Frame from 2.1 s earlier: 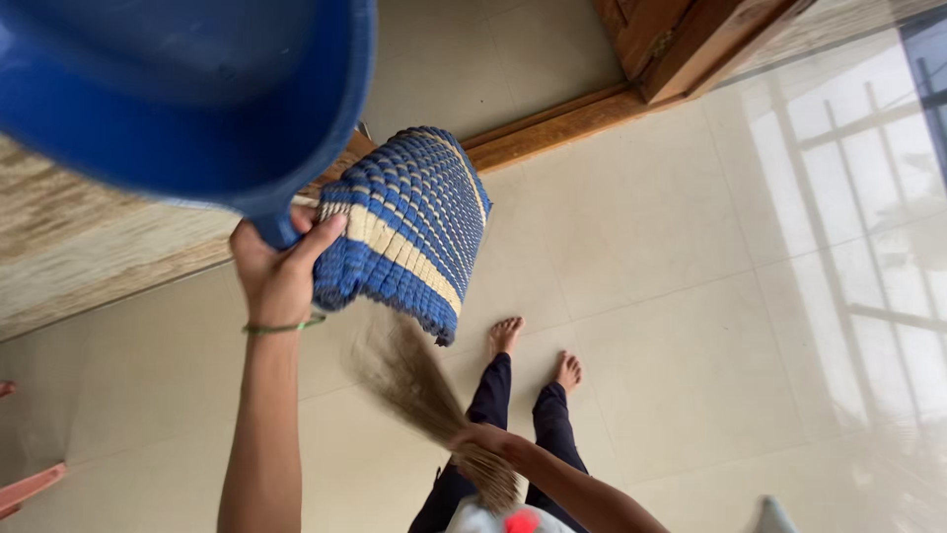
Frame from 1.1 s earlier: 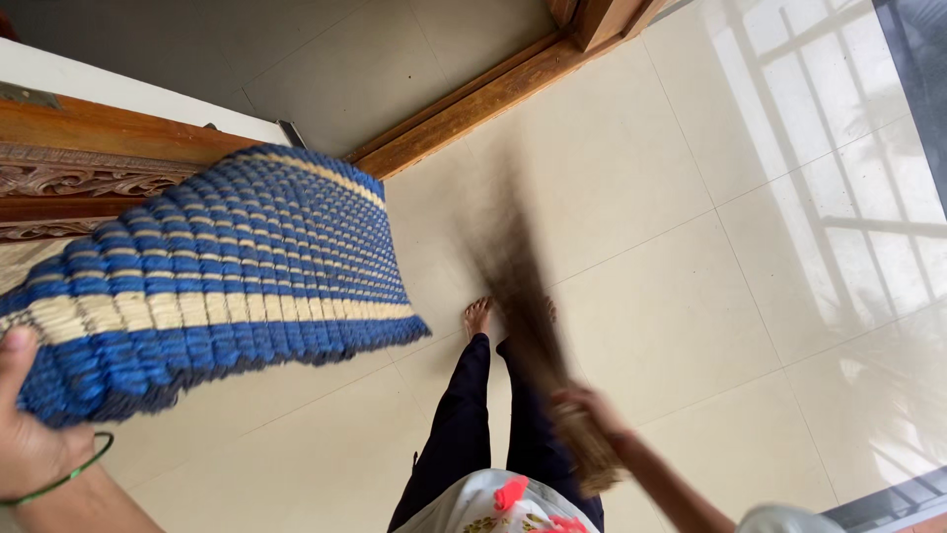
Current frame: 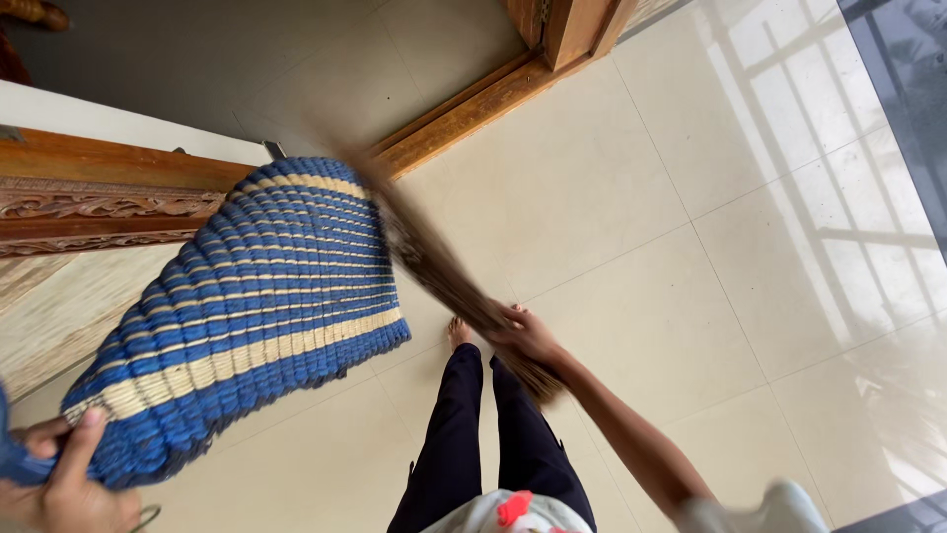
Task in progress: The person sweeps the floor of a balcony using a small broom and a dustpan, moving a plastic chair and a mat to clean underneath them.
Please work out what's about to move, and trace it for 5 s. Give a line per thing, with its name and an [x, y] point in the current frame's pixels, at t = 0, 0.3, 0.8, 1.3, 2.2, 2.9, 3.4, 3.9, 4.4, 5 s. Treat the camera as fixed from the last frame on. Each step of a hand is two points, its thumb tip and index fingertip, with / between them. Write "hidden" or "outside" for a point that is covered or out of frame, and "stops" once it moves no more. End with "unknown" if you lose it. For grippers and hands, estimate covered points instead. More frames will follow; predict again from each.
blue plastic dustpan: [12, 444] outside [1, 497] outside [125, 359] [305, 246] [404, 199] [739, 380] outside outside
small stick broom: [441, 274] [576, 217] [585, 315] [563, 215] [661, 304] [725, 301] [644, 508] outside [566, 458] outside
blue and cream woven mat: [259, 303] [237, 317] [252, 363] [249, 295] [402, 237] [550, 364] stops
left hand: [130, 457]/[87, 428] [46, 396]/[24, 359] [67, 468]/[28, 476] [55, 437]/[5, 387] [275, 349]/[268, 366] [387, 294]/[383, 302] [410, 289]/[399, 295] [652, 390]/[640, 376] [693, 508]/[676, 478] [911, 395]/[904, 360]
right hand: [495, 335]/[493, 301] [570, 266]/[565, 262] [606, 393]/[598, 389] [578, 247]/[583, 239] [681, 352]/[692, 325] [750, 379]/[764, 340] outside outside [536, 403]/[530, 395] outside

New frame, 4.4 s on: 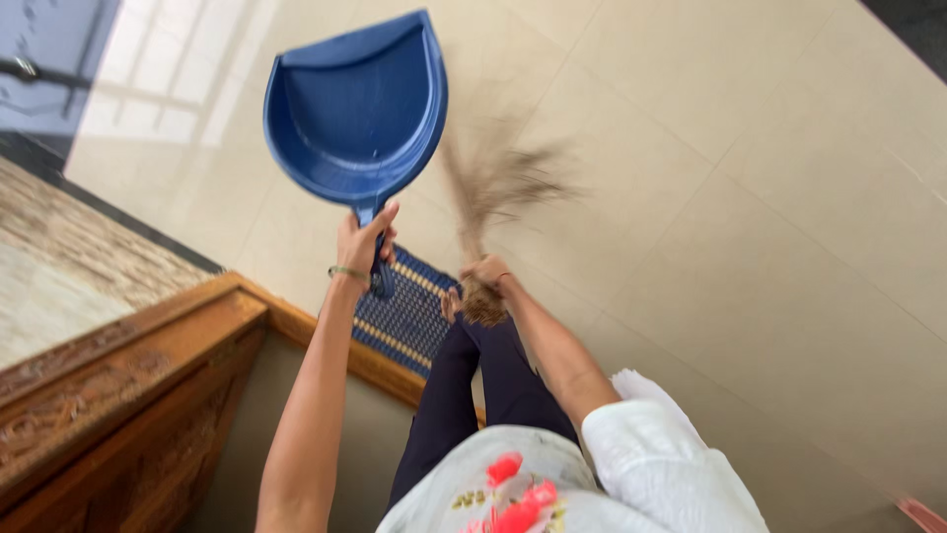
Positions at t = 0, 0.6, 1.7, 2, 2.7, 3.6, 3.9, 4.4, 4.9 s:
blue plastic dustpan: [360, 118] [138, 12] outside outside outside outside outside outside outside
small stick broom: [485, 215] [654, 229] [637, 165] [658, 143] outside outside outside outside outside
left hand: [394, 200]/[388, 216] [186, 98]/[166, 127] outside outside outside outside outside outside outside
right hand: [457, 274]/[456, 278] [588, 269]/[609, 274] [561, 204]/[586, 220] [610, 126]/[603, 141] [631, 38]/[667, 48] outside outside outside outside

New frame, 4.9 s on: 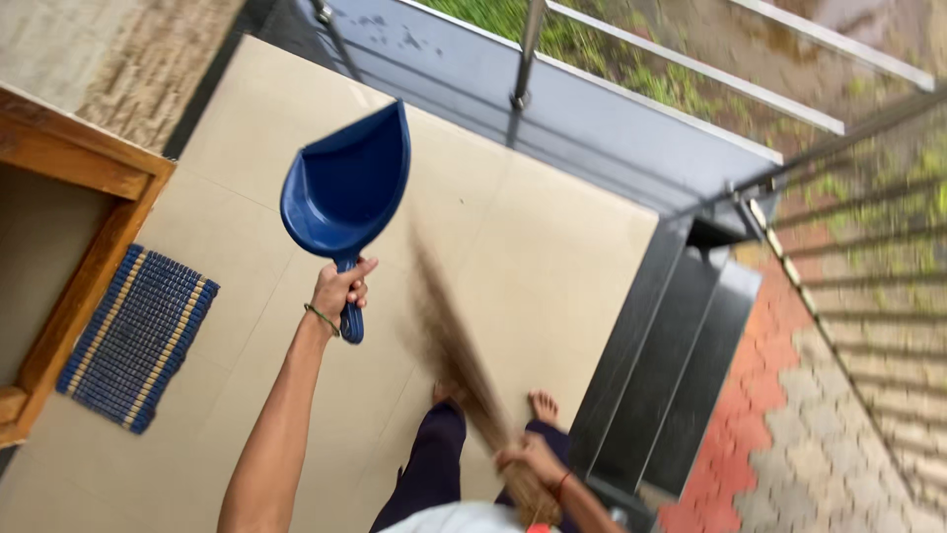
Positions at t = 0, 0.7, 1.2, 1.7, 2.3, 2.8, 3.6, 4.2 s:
blue plastic dustpan: [346, 190] [255, 375] [199, 347] [78, 319] [90, 239] [87, 245] [8, 113] outside
small stick broom: [466, 378] [617, 254] [403, 437] [418, 236] [372, 317] [368, 117] [233, 256] [236, 19]
left hand: [372, 260]/[361, 265] [326, 423]/[318, 431] [269, 388]/[257, 385] [163, 367]/[151, 370] [187, 262]/[180, 273] [185, 259]/[177, 268] [100, 144]/[93, 149] [56, 108]/[54, 113]
right hand: [501, 454]/[498, 446] [614, 296]/[626, 290] [471, 462]/[458, 436] [460, 246]/[450, 253] [435, 295]/[413, 289] [353, 136]/[353, 124] [273, 231]/[267, 235] [271, 39]/[274, 37]

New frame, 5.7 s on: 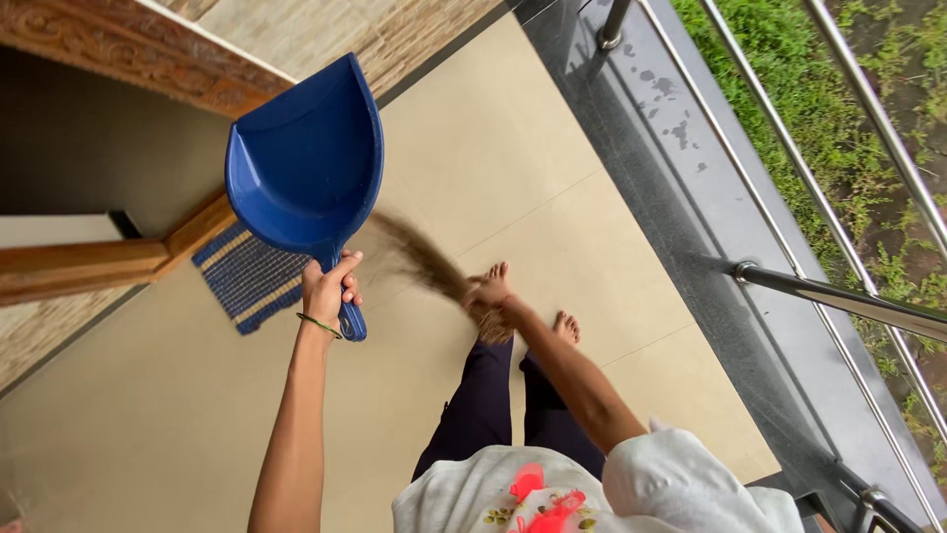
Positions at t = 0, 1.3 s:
blue plastic dustpan: [306, 166] [277, 444]
small stick broom: [441, 271] [456, 433]
left hand: [356, 258]/[346, 260] [325, 498]/[318, 501]
right hand: [469, 300]/[469, 281] [485, 494]/[473, 485]

